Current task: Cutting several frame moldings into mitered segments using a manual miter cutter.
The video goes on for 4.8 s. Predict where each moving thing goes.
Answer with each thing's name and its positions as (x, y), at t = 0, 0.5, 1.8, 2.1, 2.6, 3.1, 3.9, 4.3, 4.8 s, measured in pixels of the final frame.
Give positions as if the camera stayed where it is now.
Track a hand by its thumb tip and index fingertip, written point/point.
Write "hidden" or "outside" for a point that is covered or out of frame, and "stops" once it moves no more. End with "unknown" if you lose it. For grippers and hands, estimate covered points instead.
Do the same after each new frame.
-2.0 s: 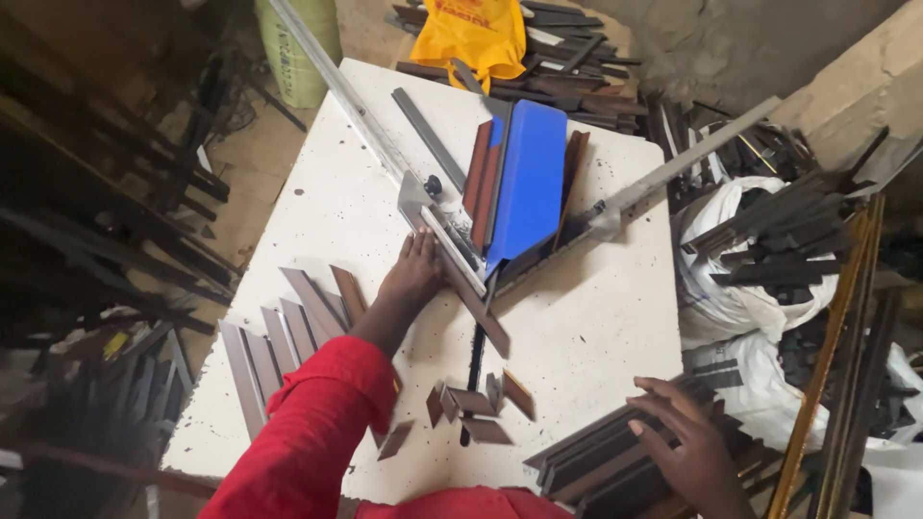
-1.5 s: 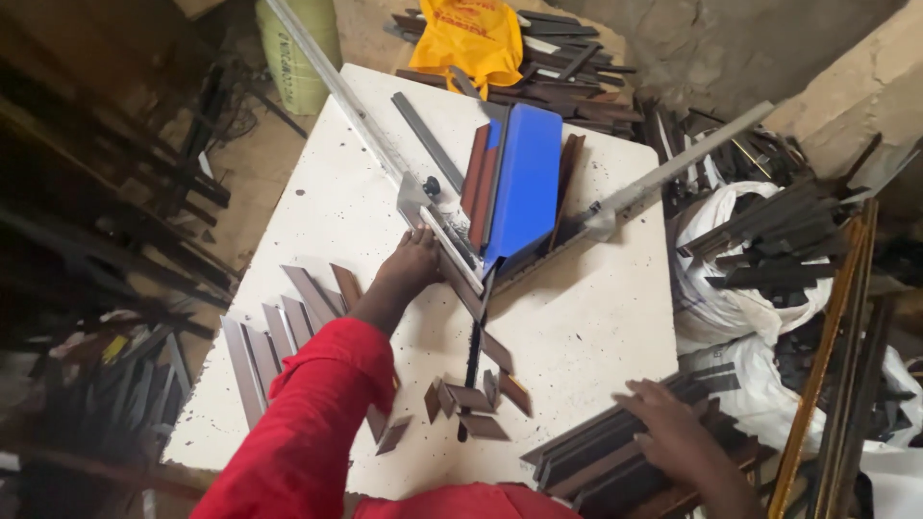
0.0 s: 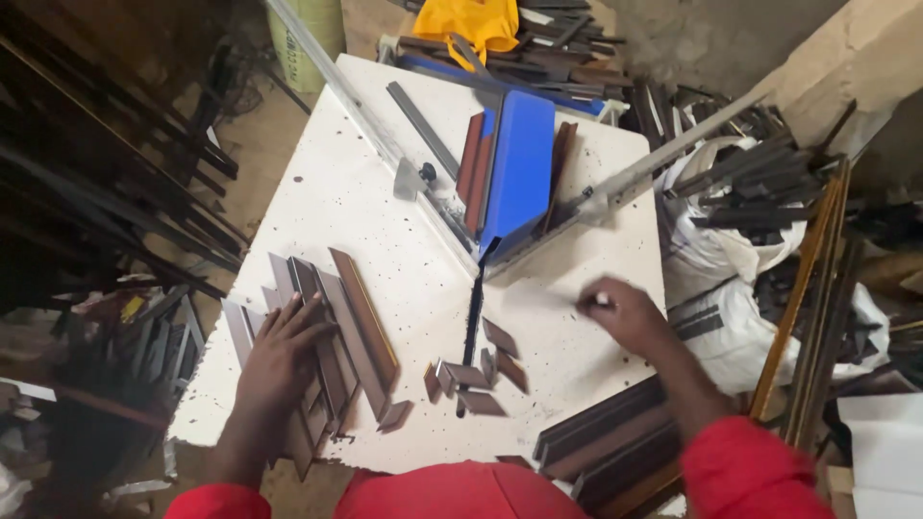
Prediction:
brown frame molding strip: (555, 298) (522, 266) (525, 259) (541, 281) (513, 284) (455, 280) (456, 279) (451, 265) (452, 264)
left hand: (304, 354)/(333, 326) (307, 354)/(332, 325) (301, 355)/(331, 322) (302, 363)/(328, 322) (416, 309)/(430, 277) (437, 279)/(436, 244) (438, 276)/(434, 241) (425, 249)/(426, 219) (440, 271)/(437, 236)
right hand: (583, 316)/(583, 302) (519, 273)/(535, 268) (506, 282)/(530, 252) (562, 287)/(549, 269) (565, 313)/(563, 292) (623, 365)/(631, 344) (646, 377)/(651, 360) (647, 386)/(651, 364) (656, 396)/(655, 375)

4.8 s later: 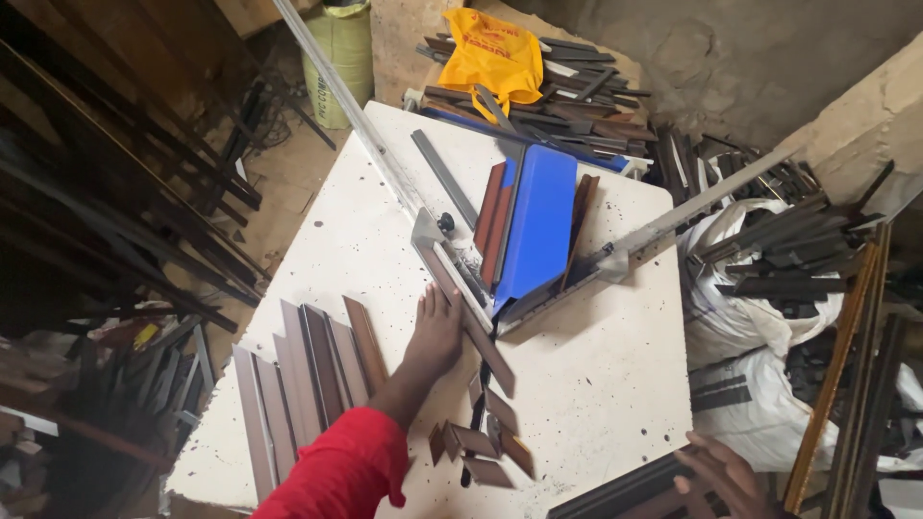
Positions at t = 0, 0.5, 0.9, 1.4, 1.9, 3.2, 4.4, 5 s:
brown frame molding strip: (467, 317) (467, 314) (471, 314) (458, 294) (426, 338) (337, 397) stops
dark brown frame molding strip: hidden (622, 477) (622, 477) (622, 477) (634, 502) (536, 342) (549, 320) (547, 330)
left hand: (455, 323)/(453, 287) (458, 330)/(443, 276) (464, 316)/(444, 268) (463, 311)/(444, 257) (409, 326)/(429, 309) (318, 397)/(352, 368) (317, 385)/(350, 362) (321, 383)/(351, 361)
right hand: (684, 479)/(683, 455) (673, 482)/(673, 456) (666, 470)/(666, 440) (660, 469)/(646, 433) (681, 506)/(654, 474) (529, 353)/(543, 331) (540, 337)/(558, 332) (531, 343)/(561, 311)

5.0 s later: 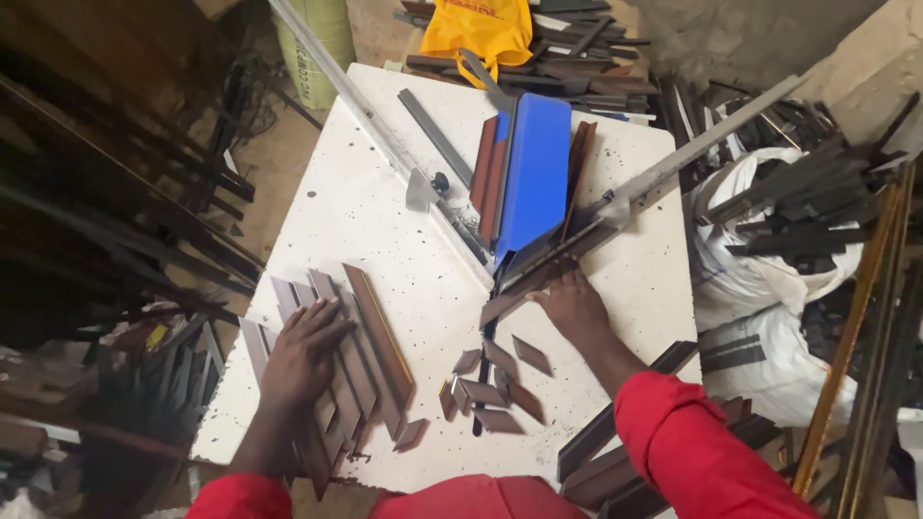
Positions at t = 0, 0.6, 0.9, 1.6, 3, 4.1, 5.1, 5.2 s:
dark brown frame molding strip: (542, 277) (548, 273) (565, 323) (449, 307) (442, 269) (332, 373) (334, 348) (334, 348)
brown molding strip with gold edge: (626, 407) (626, 407) (626, 407) (626, 407) (626, 407) (626, 280) (542, 282) (543, 283)
left hand: (322, 343)/(350, 321) (320, 344)/(345, 321) (366, 356)/(382, 319) (454, 317)/(433, 286) (450, 285)/(433, 236) (336, 373)/(365, 334) (340, 375)/(368, 325) (340, 380)/(368, 324)
right hand: (529, 297)/(558, 264) (541, 301)/(554, 274) (626, 316)/(612, 299) (522, 352)/(523, 333) (642, 383)/(617, 363) (596, 321)/(603, 303) (535, 317)/(542, 288) (530, 318)/(544, 285)

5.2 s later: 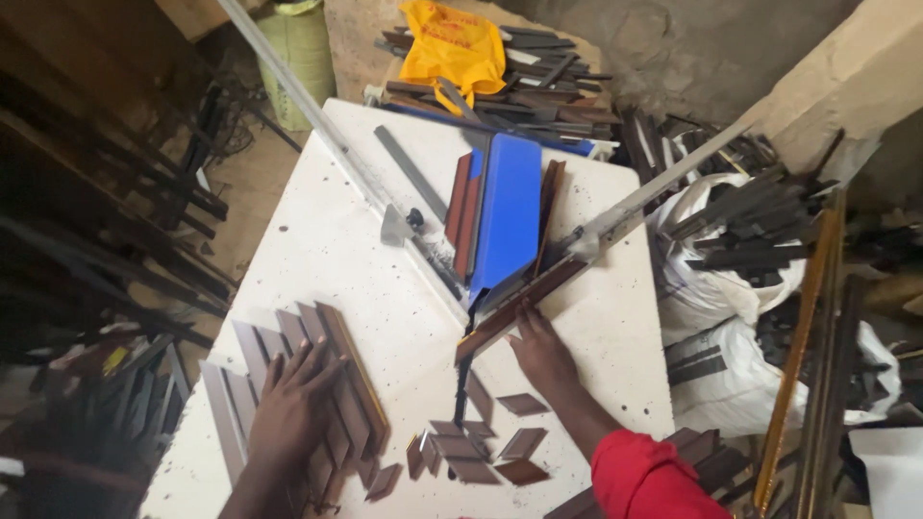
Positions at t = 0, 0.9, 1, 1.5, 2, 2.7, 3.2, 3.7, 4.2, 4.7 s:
brown molding strip with gold edge: (521, 306) (527, 348) (533, 362) (448, 356) (424, 340) (426, 308) (411, 301) (300, 387) (304, 425) (284, 413)
brown frame molding strip: hidden hidden hidden (609, 479) (609, 479) (609, 479) (609, 472) (597, 425) (517, 329) (518, 313)
left hand: (314, 410)/(344, 351) (313, 406)/(343, 362) (313, 412)/(343, 363) (408, 382)/(413, 344) (423, 324)/(417, 294) (432, 311)/(412, 260) (419, 296)/(413, 271) (329, 384)/(350, 350) (300, 404)/(327, 372) (298, 397)/(325, 368)
right hand: (508, 340)/(521, 306) (531, 338)/(525, 316) (563, 343)/(550, 318) (517, 378)/(517, 349) (626, 437)/(632, 423) (644, 423)/(649, 402) (644, 493)/(614, 451) (626, 437)/(619, 414) (516, 321)/(527, 320) (518, 338)/(521, 314)

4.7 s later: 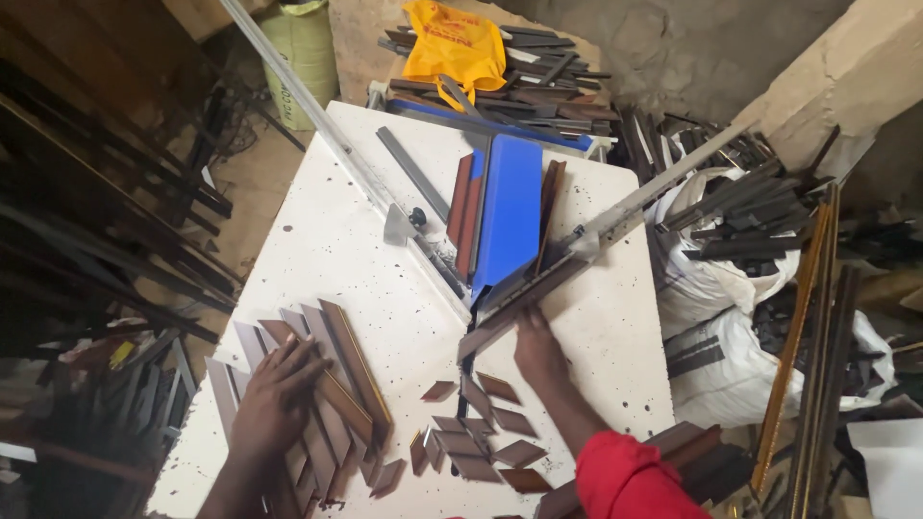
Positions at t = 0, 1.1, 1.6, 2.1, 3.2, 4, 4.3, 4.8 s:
brown frame molding strip: (521, 306) (524, 291) (561, 347) (443, 326) (433, 289) (314, 405) (308, 412) (304, 401)
brown frame molding strip: hidden (601, 485) (601, 485) (601, 485) (601, 485) (624, 488) (605, 502) (514, 357)
left hand: (303, 387)/(329, 359) (297, 385)/(325, 356) (329, 391)/(341, 358) (431, 347)/(426, 306) (433, 304)/(412, 254) (321, 399)/(338, 363) (307, 412)/(321, 380) (290, 412)/(313, 383)
right hand: (520, 331)/(523, 307) (518, 315)/(524, 304) (608, 362)/(598, 337) (556, 383)/(560, 358) (638, 466)/(624, 426) (658, 477)/(641, 447) (656, 454)/(653, 445) (548, 327)/(545, 316)

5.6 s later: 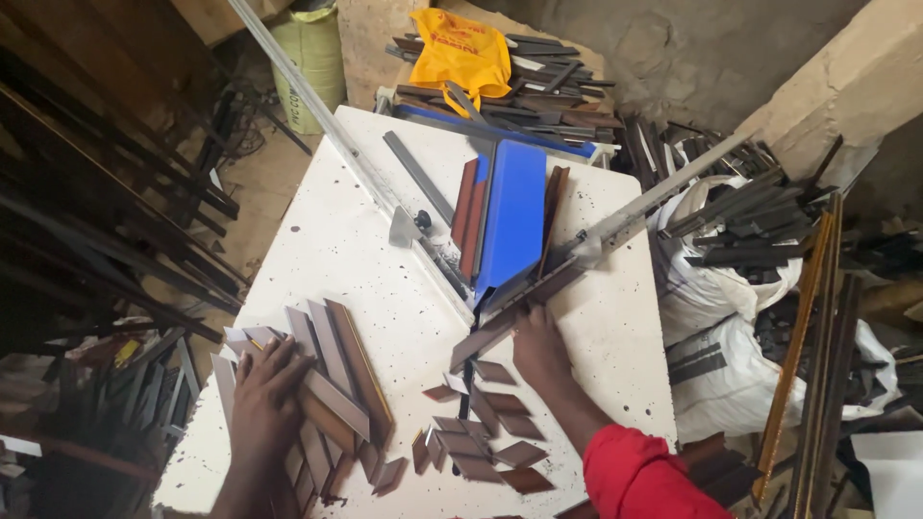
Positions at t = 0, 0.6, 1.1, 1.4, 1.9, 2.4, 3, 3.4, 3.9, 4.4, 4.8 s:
brown frame molding strip: (516, 313) (520, 305) (516, 304) (522, 305) (543, 355) (457, 349) (442, 311) (438, 308) (428, 295) (371, 349) (307, 399)
dark frame molding strip: hidden hidden hidden hidden (628, 483) (628, 483) (628, 483) (628, 483) (628, 483) (611, 459) (613, 436)
left hand: (289, 385)/(310, 357) (284, 390)/(306, 356) (283, 387)/(307, 356) (286, 382)/(306, 355) (282, 394)/(297, 351) (429, 357)/(421, 328) (424, 308)/(426, 274) (435, 310)/(411, 259) (429, 304)/(414, 259) (362, 348)/(379, 307) (289, 402)/(320, 362)
right hand: (512, 331)/(522, 306) (519, 324)/(535, 310) (509, 325)/(539, 310) (510, 321)/(539, 312) (609, 339)/(598, 326) (530, 375)/(531, 349) (622, 430)/(622, 410) (638, 418)/(640, 396) (663, 493)/(637, 445) (662, 494)/(648, 450) (643, 446)/(642, 432)

